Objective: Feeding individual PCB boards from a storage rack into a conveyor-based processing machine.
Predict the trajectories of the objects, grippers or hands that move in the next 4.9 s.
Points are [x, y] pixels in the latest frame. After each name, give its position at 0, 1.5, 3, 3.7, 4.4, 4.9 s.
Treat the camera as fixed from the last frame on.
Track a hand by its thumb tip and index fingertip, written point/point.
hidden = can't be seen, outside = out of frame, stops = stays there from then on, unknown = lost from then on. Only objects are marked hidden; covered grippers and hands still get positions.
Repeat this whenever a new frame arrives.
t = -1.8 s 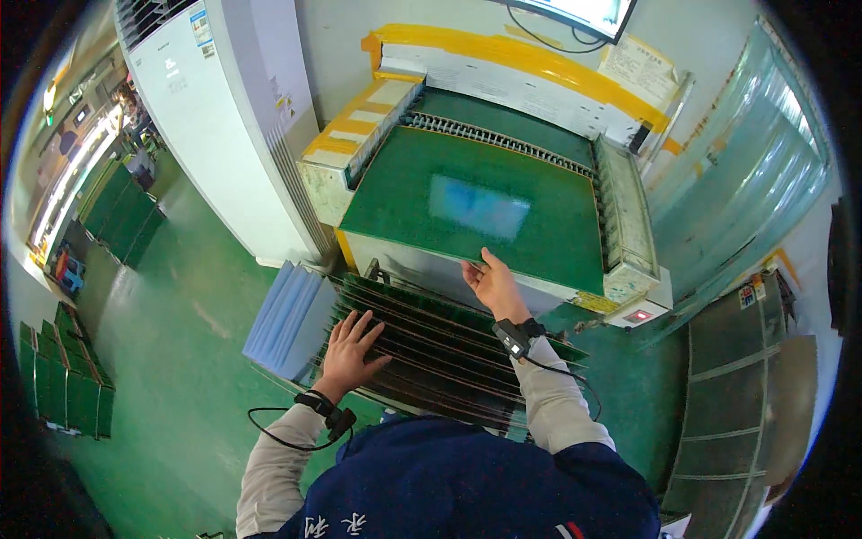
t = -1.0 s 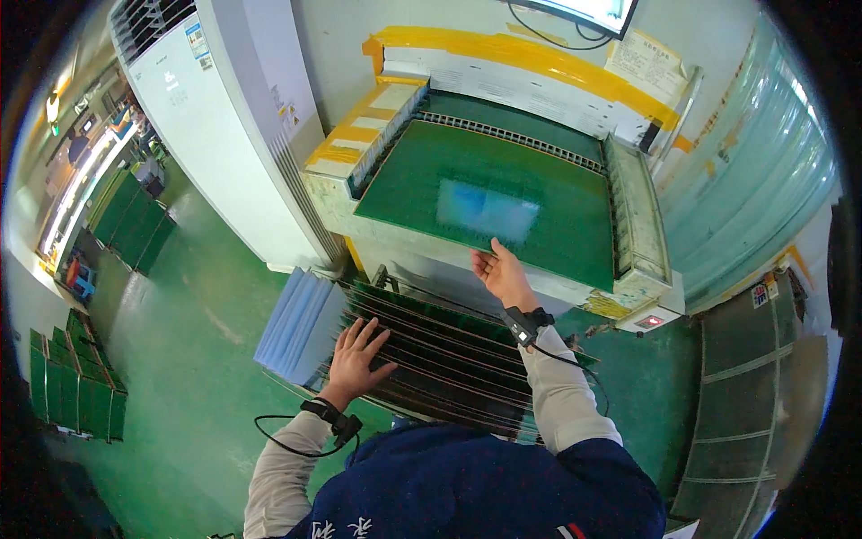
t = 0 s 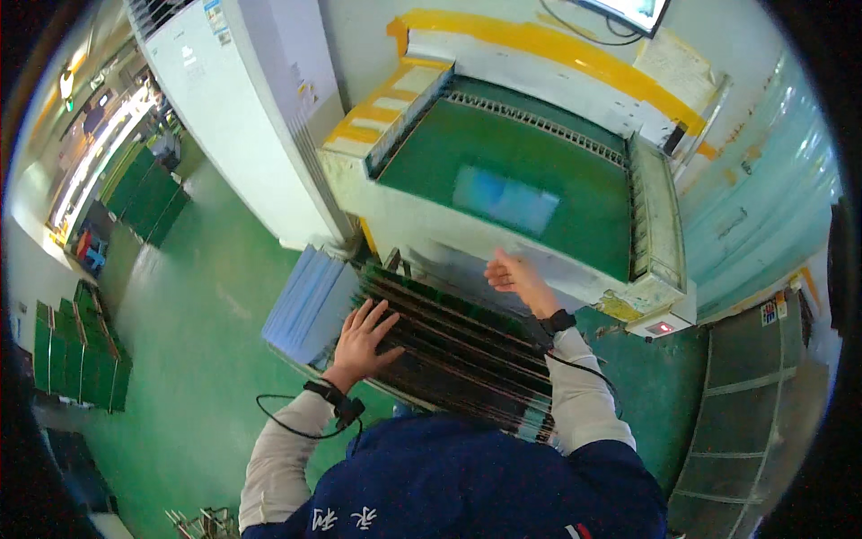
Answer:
right hand: [496, 251]/[490, 267] [503, 318]/[508, 312] [504, 319]/[512, 311] [499, 318]/[510, 314] [502, 317]/[513, 311] [503, 316]/[514, 308]

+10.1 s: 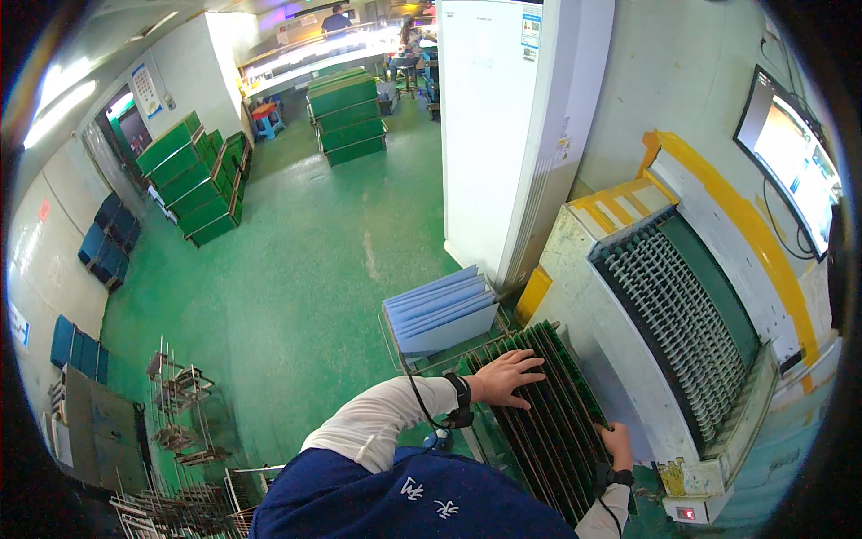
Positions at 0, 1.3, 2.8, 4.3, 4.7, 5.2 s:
green PCB board: [582, 391] [615, 400] [685, 346] [704, 318] stops
right hand: [596, 426]/[607, 430] [669, 430]/[679, 423] [666, 383]/[666, 379] [686, 356]/[674, 359] [668, 363]/[684, 353] [671, 357]/[687, 347]

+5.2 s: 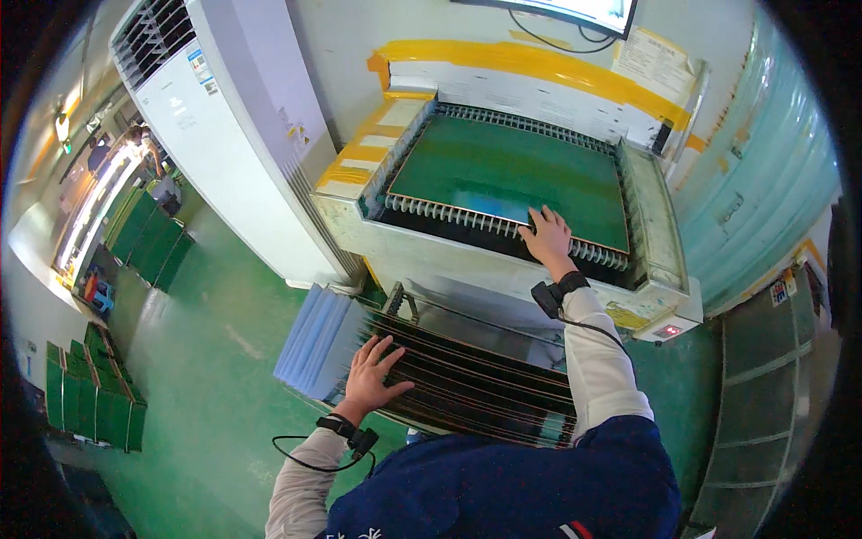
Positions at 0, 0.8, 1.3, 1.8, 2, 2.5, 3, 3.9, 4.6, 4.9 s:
green PCB board: [515, 175] [490, 178] stops
green PCB board: hidden hidden [475, 343] [475, 342] [475, 340] [475, 339] [474, 332] stops
right hand: [521, 231]/[531, 209] [487, 297]/[494, 281] [486, 341]/[498, 344] [488, 336]/[507, 342] [488, 334]/[506, 339] [485, 338]/[504, 338] [491, 344]/[507, 340] stops

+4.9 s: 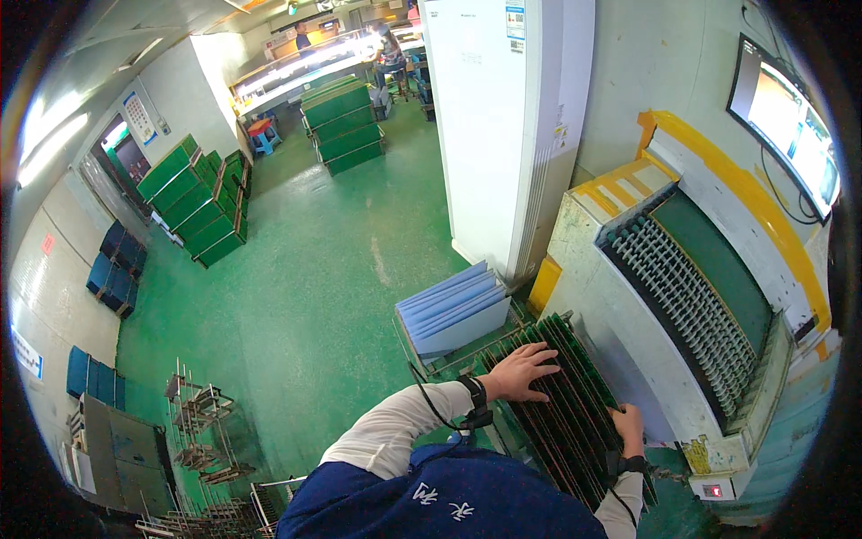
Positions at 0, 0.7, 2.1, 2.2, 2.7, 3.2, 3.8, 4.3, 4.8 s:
green PCB board: [599, 385] [601, 385] [602, 381] [602, 382] [604, 388] [661, 360] [733, 295] [702, 318] [700, 309]
right hand: [607, 409]/[618, 410] [610, 410]/[619, 410] [611, 407]/[621, 407] [611, 407]/[621, 407] [610, 411]/[617, 411] [694, 395]/[704, 400] [738, 384]/[736, 374] [687, 355]/[684, 355] [672, 347]/[657, 348]

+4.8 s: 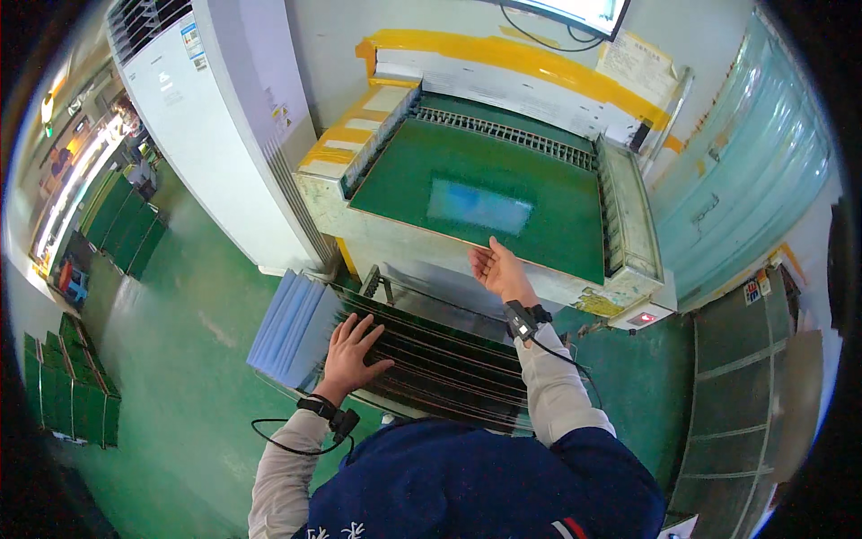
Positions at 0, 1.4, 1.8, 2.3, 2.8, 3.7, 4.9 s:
green PCB board: [485, 193] [458, 183] stops
right hand: [491, 237]/[476, 247] [465, 280]/[463, 288] [465, 334]/[475, 328] [465, 332]/[476, 331] [474, 328]/[487, 318] stops

